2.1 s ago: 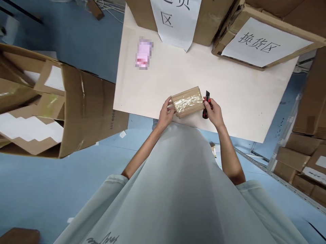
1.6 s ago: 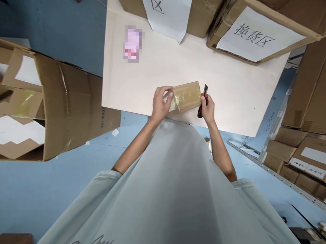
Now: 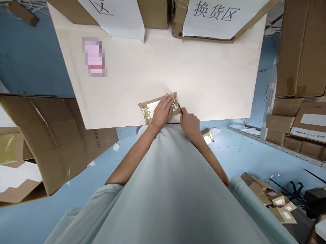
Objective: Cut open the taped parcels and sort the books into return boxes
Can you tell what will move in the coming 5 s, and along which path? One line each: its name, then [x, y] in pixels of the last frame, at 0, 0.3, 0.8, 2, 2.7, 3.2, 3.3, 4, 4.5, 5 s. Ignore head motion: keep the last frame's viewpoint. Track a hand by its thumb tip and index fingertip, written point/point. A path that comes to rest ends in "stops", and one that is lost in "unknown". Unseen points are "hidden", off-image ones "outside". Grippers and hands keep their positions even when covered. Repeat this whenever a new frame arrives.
small taped cardboard parcel: [159, 108] [160, 108] [161, 105] [161, 103] [162, 104] [159, 102] [158, 102] [151, 109] [173, 102] [173, 101]
red and black utility knife: [181, 111] [183, 114] [196, 109] [182, 109] [183, 118] [184, 124] [189, 123] [175, 110] [196, 106] [165, 105]
left hand: [174, 106]/[176, 99] [176, 108]/[176, 100] [175, 112]/[170, 86] [175, 103]/[176, 90] [175, 102]/[178, 90] [170, 101]/[173, 88] [168, 102]/[170, 89] [135, 116]/[131, 103] [158, 107]/[155, 98] [157, 108]/[158, 101]
right hand: [181, 114]/[183, 110] [183, 118]/[184, 115] [193, 106]/[191, 103] [182, 111]/[182, 102] [179, 111]/[182, 99] [184, 129]/[184, 127] [189, 126]/[189, 126] [170, 101]/[172, 106] [193, 102]/[193, 103] [168, 107]/[167, 104]

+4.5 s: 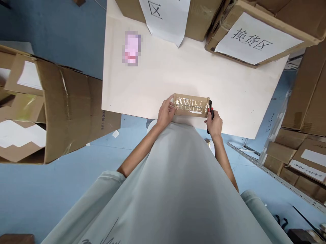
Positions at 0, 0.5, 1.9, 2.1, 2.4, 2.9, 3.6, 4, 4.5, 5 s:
small taped cardboard parcel: [191, 106] [191, 105] [178, 105] [172, 103] [173, 104] [174, 104] stops
red and black utility knife: [210, 115] [183, 106] [199, 111] [194, 110] [196, 112] [198, 117] [196, 126] [200, 126] [205, 110] [205, 113]
left hand: [176, 107]/[175, 98] [175, 107]/[177, 101] [162, 105]/[163, 99] [157, 103]/[157, 98] [159, 105]/[160, 98] [188, 106]/[189, 97] [187, 107]/[188, 98] [188, 107]/[190, 99] [164, 106]/[165, 94] [160, 91]/[160, 82]
right hand: [210, 111]/[208, 112] [186, 109]/[185, 106] [199, 111]/[195, 110] [192, 109]/[188, 109] [196, 113]/[192, 110] [193, 115]/[192, 112] [190, 120]/[185, 118] [198, 122]/[194, 119] [202, 113]/[206, 108] [184, 112]/[187, 104]

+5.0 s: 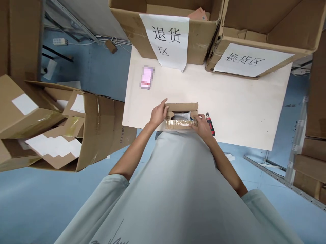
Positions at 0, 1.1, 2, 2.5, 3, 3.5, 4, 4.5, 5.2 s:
small taped cardboard parcel: [181, 117] [182, 119] [187, 117] [187, 116] [188, 117] [186, 118] [186, 117] [187, 112] [187, 112]
white foam wrapping sheet: [181, 117] [181, 117] [181, 117] [181, 117] [181, 117] [181, 117] [181, 117] [181, 117] [189, 104]
left hand: [168, 107]/[168, 100] [168, 127]/[170, 130] [185, 124]/[185, 121] [174, 120]/[176, 120] [176, 120]/[181, 122] [173, 121]/[173, 114] [174, 125]/[172, 110] [176, 120]/[176, 107] [174, 110]/[175, 109]
right hand: [190, 124]/[192, 117] [198, 128]/[192, 128] [194, 122]/[194, 123] [197, 120]/[198, 122] [208, 121]/[205, 119] [207, 121]/[201, 116] [197, 121]/[193, 111] [193, 124]/[198, 103] [193, 124]/[198, 104]

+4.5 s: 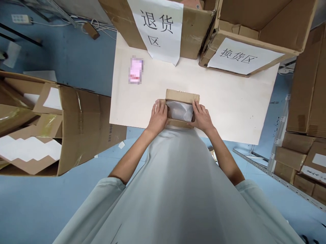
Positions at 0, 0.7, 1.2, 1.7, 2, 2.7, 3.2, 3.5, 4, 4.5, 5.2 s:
small taped cardboard parcel: [181, 109] [181, 109] [180, 110] [182, 111] [181, 113] [180, 108] [183, 110] [188, 106] [188, 114] [184, 117] [185, 116]
red and black utility knife: [207, 122] [207, 122] [207, 122] [207, 122] [207, 122] [207, 122] [207, 122] [207, 122] [207, 122] [203, 124] [180, 123]
white foam wrapping sheet: [180, 111] [179, 105] [178, 43] [169, 85] stops
small colorful children's book: hidden [188, 113] [188, 113] [188, 113] [182, 113] hidden hidden hidden hidden [185, 99] [185, 99]
left hand: [169, 118]/[169, 104] [167, 108]/[169, 107] [171, 58]/[167, 54] [168, 113]/[170, 106] [161, 120]/[159, 111] [166, 120]/[163, 114] [166, 113]/[163, 103] [170, 107]/[168, 100] [172, 113]/[169, 111] [168, 116]/[167, 111] [168, 119]/[171, 114]
right hand: [187, 122]/[192, 100] [187, 121]/[192, 102] [187, 123]/[191, 103] [190, 121]/[197, 103] [195, 124]/[196, 115] [190, 121]/[190, 121] [199, 117]/[199, 110] [203, 112]/[204, 109] [202, 113]/[206, 117] [201, 122]/[204, 120] [191, 123]/[188, 115]

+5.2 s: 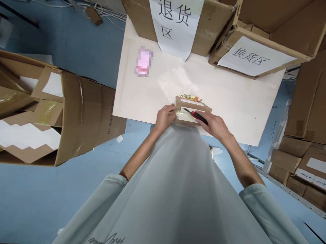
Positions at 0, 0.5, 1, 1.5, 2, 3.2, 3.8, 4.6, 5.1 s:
small taped cardboard parcel: [192, 113] [194, 109] [196, 108] [195, 109] [194, 112] [192, 107] [198, 107] [231, 86] [231, 86]
red and black utility knife: [197, 117] [191, 113] [204, 115] [226, 117] [216, 121] stops
left hand: [175, 114]/[178, 110] [176, 113]/[181, 108] [176, 111]/[182, 106] [174, 109]/[176, 107] [173, 114]/[173, 107] [170, 119]/[170, 115] [173, 110]/[174, 105] [186, 92]/[184, 88] [185, 102]/[181, 102]
right hand: [199, 120]/[196, 111] [196, 117]/[189, 111] [212, 120]/[205, 113] [225, 121]/[224, 117] [212, 116]/[207, 119] [201, 123]/[197, 121] [209, 119]/[205, 122] [217, 103]/[212, 106] [188, 103]/[188, 100]

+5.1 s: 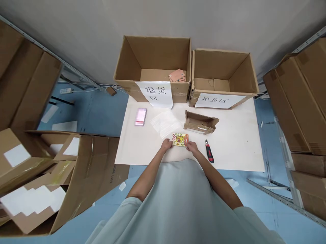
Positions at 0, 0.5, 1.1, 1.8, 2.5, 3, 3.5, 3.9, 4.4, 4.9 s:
small colorful children's book: [180, 140] [179, 141] [174, 143] [175, 142] [184, 139] [189, 137] [185, 136] [183, 141] [180, 143] [173, 144]
left hand: [178, 140]/[175, 141] [171, 151]/[169, 147] [164, 150]/[164, 144] [168, 148]/[164, 131] [183, 145]/[183, 145] [174, 142]/[175, 136] [179, 145]/[178, 139] [187, 154]/[187, 149] [173, 144]/[172, 138] [169, 146]/[170, 139]
right hand: [178, 142]/[179, 139] [189, 142]/[189, 141] [189, 142]/[190, 138] [185, 153]/[186, 147] [186, 139]/[186, 135] [199, 139]/[196, 133] [192, 136]/[193, 130] [184, 145]/[182, 146] [190, 143]/[184, 139] [176, 148]/[175, 141]

